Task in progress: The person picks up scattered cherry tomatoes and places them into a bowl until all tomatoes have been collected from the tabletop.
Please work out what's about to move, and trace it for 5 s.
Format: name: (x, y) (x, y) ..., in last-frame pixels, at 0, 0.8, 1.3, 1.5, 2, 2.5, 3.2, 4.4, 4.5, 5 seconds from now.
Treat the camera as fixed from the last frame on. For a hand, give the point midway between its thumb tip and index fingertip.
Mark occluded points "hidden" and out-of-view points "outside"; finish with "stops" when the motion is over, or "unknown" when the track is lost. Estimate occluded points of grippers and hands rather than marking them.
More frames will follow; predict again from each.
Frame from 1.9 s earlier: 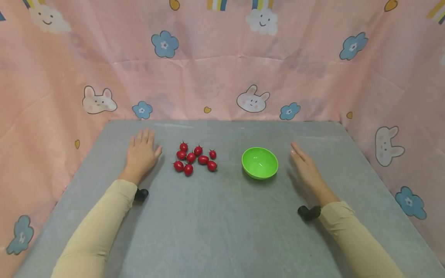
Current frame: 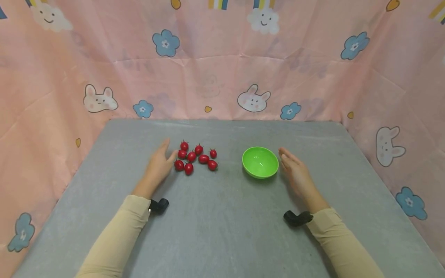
left hand: (180, 144) (182, 147) (181, 150) (180, 151) (178, 153) (176, 154) (180, 157) (187, 162) stops
right hand: (287, 151) (285, 154) (283, 156) stops

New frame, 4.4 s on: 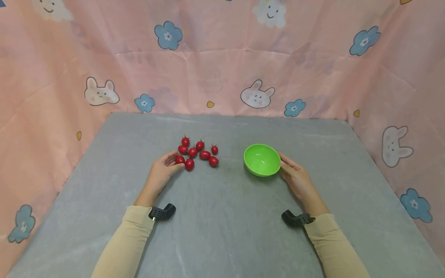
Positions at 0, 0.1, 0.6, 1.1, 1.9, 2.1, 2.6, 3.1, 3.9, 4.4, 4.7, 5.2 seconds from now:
red cherry tomato: (179, 161) (179, 161) (180, 160) (179, 160) (177, 159) (177, 158) (177, 152) (197, 149) (219, 149) (229, 148) (236, 148) (245, 149)
left hand: (188, 158) (188, 158) (189, 158) (189, 158) (186, 157) (185, 156) (186, 150) (204, 147) (227, 146) (236, 147) (243, 146) (253, 147)

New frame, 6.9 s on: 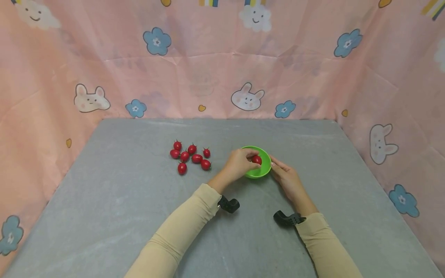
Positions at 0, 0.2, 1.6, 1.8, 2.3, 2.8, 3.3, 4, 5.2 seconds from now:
red cherry tomato: (257, 161) (256, 162) (256, 165) (256, 165) (256, 165) hidden hidden (252, 169) (252, 169)
left hand: (266, 160) (266, 161) (266, 166) (266, 166) (266, 166) (266, 165) (267, 161) (252, 152) (208, 150)

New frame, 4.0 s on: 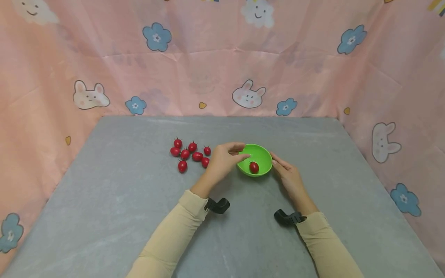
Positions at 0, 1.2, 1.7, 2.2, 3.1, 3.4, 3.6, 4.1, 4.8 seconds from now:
red cherry tomato: (182, 166) (182, 166) (182, 166) (182, 166) (182, 166) (182, 166) (182, 165) (181, 165) (203, 173)
left hand: (253, 150) (209, 148) (191, 148) (188, 153) (190, 162) (191, 163) (191, 163) (190, 163) (196, 164)

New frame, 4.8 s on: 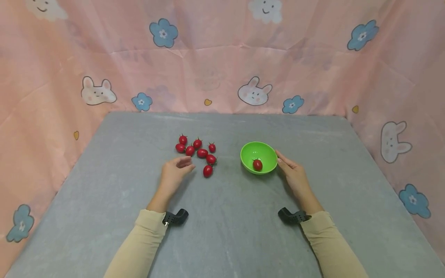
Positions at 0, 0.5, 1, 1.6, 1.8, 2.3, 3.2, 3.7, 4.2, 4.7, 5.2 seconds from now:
red cherry tomato: (208, 171) (208, 171) (208, 171) (209, 170) (209, 171) (211, 165) (233, 151) (245, 149) (250, 148) (257, 148) (259, 150)
left hand: (201, 161) (208, 164) (214, 166) (218, 169) (218, 169) (221, 164) (242, 151) (253, 149) (258, 148) (265, 148) (267, 149)

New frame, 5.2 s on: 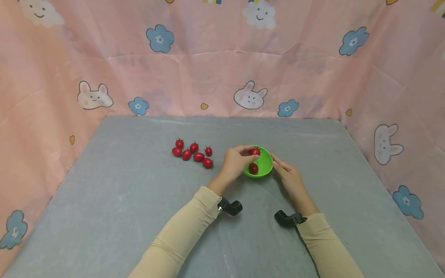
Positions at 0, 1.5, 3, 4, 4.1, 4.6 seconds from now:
red cherry tomato: (255, 152) (260, 161) (258, 165) stops
left hand: (263, 151) (267, 159) (229, 147) (191, 142) (189, 142) (180, 143)

